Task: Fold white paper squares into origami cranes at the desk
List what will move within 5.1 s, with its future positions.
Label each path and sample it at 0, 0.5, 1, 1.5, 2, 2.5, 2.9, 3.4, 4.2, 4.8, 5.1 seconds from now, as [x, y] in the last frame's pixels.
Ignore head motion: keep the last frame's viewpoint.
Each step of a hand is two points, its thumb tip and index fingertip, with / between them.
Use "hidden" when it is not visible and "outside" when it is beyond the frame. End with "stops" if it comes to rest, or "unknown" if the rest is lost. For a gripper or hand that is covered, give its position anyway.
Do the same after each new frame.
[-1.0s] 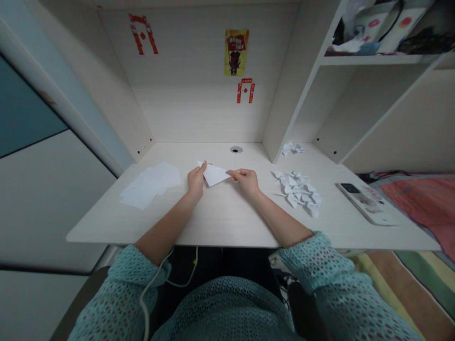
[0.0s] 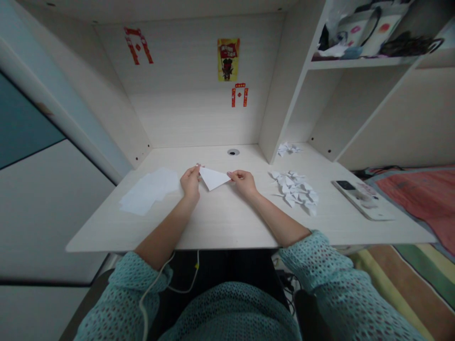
white paper square: [213, 178] [216, 173] [216, 173] [217, 171] [218, 174] [218, 171] [219, 169] [218, 168] [227, 166] [227, 167] [227, 171]
left hand: [199, 165]/[201, 167] [212, 168]/[215, 168] [210, 166]/[216, 170] [214, 168]/[216, 169] [216, 172]/[215, 167] [213, 172]/[213, 172] [213, 172]/[213, 171] [210, 177]/[211, 170] [221, 174]/[217, 165] [220, 174]/[217, 175] [226, 181]/[211, 160]
right hand: [229, 173]/[230, 180] [232, 170]/[231, 176] [225, 180]/[225, 173] [228, 179]/[222, 177] [229, 177]/[224, 175] [232, 173]/[233, 167] [235, 172]/[233, 168] [232, 177]/[228, 170] [235, 167]/[237, 172] [237, 167]/[238, 169] [235, 169]/[240, 163]

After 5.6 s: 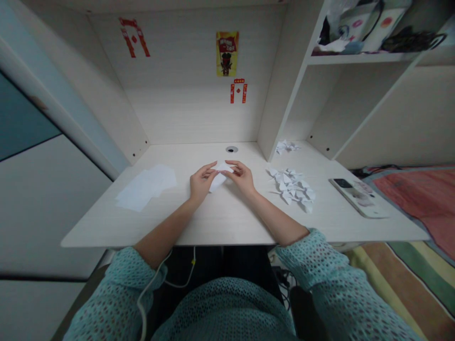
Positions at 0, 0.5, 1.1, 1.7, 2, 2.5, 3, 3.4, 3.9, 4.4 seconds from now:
left hand: [219, 172]/[217, 163] [220, 173]/[220, 167] [217, 170]/[216, 166] [218, 171]/[216, 165] [220, 172]/[218, 168] [218, 172]/[216, 167] [219, 173]/[216, 168] [220, 173]/[218, 170] [217, 171]/[215, 172] [221, 172]/[220, 175]
right hand: [224, 172]/[225, 163] [227, 169]/[225, 163] [222, 173]/[222, 170] [219, 177]/[225, 184] [223, 173]/[229, 181] [224, 171]/[227, 179] [227, 171]/[230, 174] [233, 165]/[234, 173] [223, 173]/[223, 179] [223, 174]/[222, 179]

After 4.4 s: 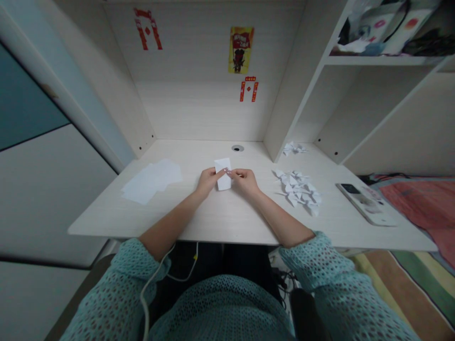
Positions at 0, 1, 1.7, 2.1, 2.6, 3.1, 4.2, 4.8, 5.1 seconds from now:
white paper square: [223, 174] [218, 172] [215, 170] [213, 170] [214, 171] [208, 167] [225, 171] stops
left hand: [227, 170]/[226, 173] [222, 166]/[221, 171] [218, 164]/[218, 168] [216, 163]/[216, 167] [217, 164]/[216, 170] [207, 160]/[207, 166] [225, 169]/[223, 163] [231, 173]/[230, 168] [225, 170]/[223, 167]
right hand: [229, 172]/[228, 177] [222, 178]/[221, 182] [221, 177]/[225, 186] [222, 178]/[224, 184] [221, 181]/[226, 187] [221, 183]/[222, 190] [224, 178]/[225, 166] [229, 173]/[229, 174] [235, 167]/[236, 173]

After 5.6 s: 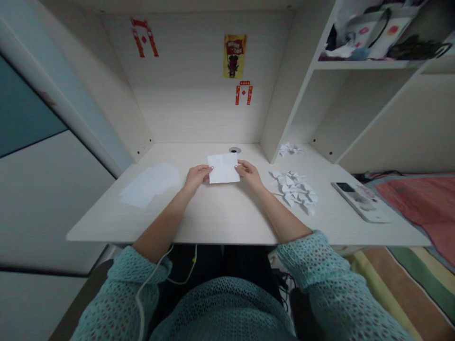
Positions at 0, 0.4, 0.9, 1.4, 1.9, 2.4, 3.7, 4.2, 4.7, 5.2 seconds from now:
left hand: [214, 168]/[213, 170] [212, 168]/[212, 167] [214, 174]/[216, 175] [221, 171]/[218, 160] [224, 172]/[223, 165] [224, 173]/[224, 166] [224, 172]/[222, 170] [227, 180]/[225, 183] [227, 177]/[223, 180] [226, 173]/[224, 174]
right hand: [236, 167]/[235, 165] [238, 172]/[229, 166] [236, 165]/[235, 171] [228, 173]/[229, 168] [231, 169]/[230, 162] [231, 169]/[230, 163] [226, 173]/[226, 178] [234, 167]/[233, 170] [241, 161]/[236, 167] [226, 173]/[226, 178]

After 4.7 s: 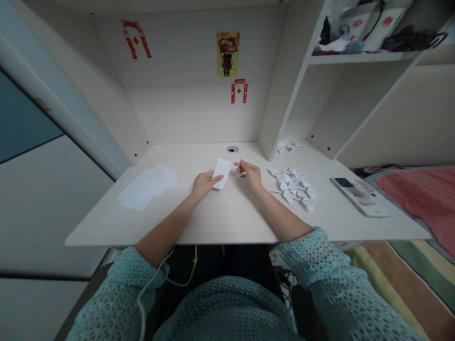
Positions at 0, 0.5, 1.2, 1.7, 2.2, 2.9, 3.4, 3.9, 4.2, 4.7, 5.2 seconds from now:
white paper square: [221, 173] [219, 174] [206, 176] [208, 176] [207, 175] [214, 183] [220, 171] [223, 176] [215, 169] [219, 169] [220, 176]
left hand: [224, 177]/[221, 180] [223, 173]/[221, 174] [212, 165]/[210, 168] [211, 166]/[209, 167] [211, 166]/[210, 167] [215, 169]/[215, 169] [220, 171]/[220, 173] [226, 178]/[224, 183] [219, 170]/[220, 175] [222, 171]/[223, 175] [221, 171]/[221, 181]
right hand: [238, 161]/[234, 166] [224, 173]/[223, 178] [216, 185]/[216, 187] [218, 182]/[221, 189] [221, 178]/[218, 180] [219, 180]/[220, 183] [226, 171]/[225, 173] [241, 162]/[239, 165] [222, 176]/[222, 169] [220, 179]/[222, 172] [218, 182]/[224, 175]

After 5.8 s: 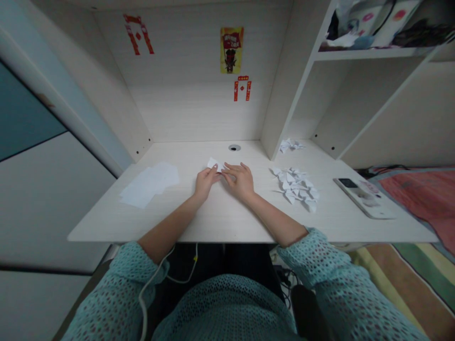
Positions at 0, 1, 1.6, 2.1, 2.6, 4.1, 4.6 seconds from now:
right hand: [224, 175]/[221, 172] [225, 173]/[225, 173] [226, 172]/[225, 172] [234, 166]/[233, 165] unknown

